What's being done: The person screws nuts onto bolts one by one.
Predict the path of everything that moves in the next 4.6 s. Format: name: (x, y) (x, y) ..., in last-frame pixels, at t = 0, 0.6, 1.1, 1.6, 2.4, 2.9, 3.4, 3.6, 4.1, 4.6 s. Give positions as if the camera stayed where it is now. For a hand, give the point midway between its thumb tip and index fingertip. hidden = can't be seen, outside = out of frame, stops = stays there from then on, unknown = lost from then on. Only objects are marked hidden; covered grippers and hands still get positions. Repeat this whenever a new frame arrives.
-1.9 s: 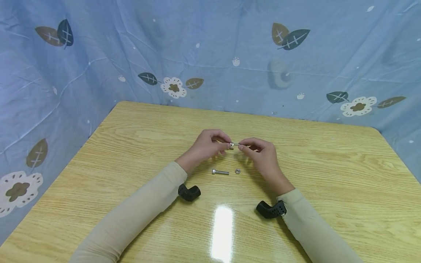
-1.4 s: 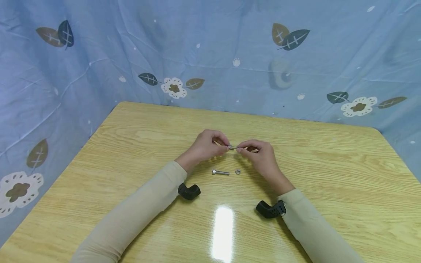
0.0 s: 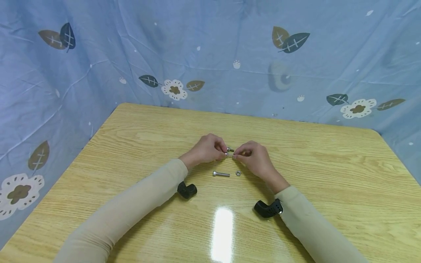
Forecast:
long silver bolt: (221, 174) (221, 174) (221, 174) (221, 174) (221, 174) (222, 175) (226, 165) (229, 163) (231, 158) (232, 156)
silver hex nut: (238, 173) (238, 173) (238, 173) (238, 173) (238, 173) (238, 173) (238, 167) (240, 162) (240, 157) (240, 156)
left hand: (227, 156) (226, 156) (226, 157) (222, 158) (215, 174) (215, 177) (221, 166) (224, 164) (227, 160) (227, 156)
right hand: (235, 157) (235, 158) (235, 158) (238, 162) (238, 174) (238, 173) (239, 166) (240, 161) (241, 158) (242, 155)

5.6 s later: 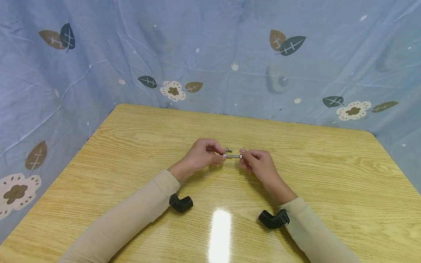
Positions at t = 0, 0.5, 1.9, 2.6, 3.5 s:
left hand: (227, 157) (225, 154) (224, 151) stops
right hand: (242, 157) (242, 148) (238, 153) stops

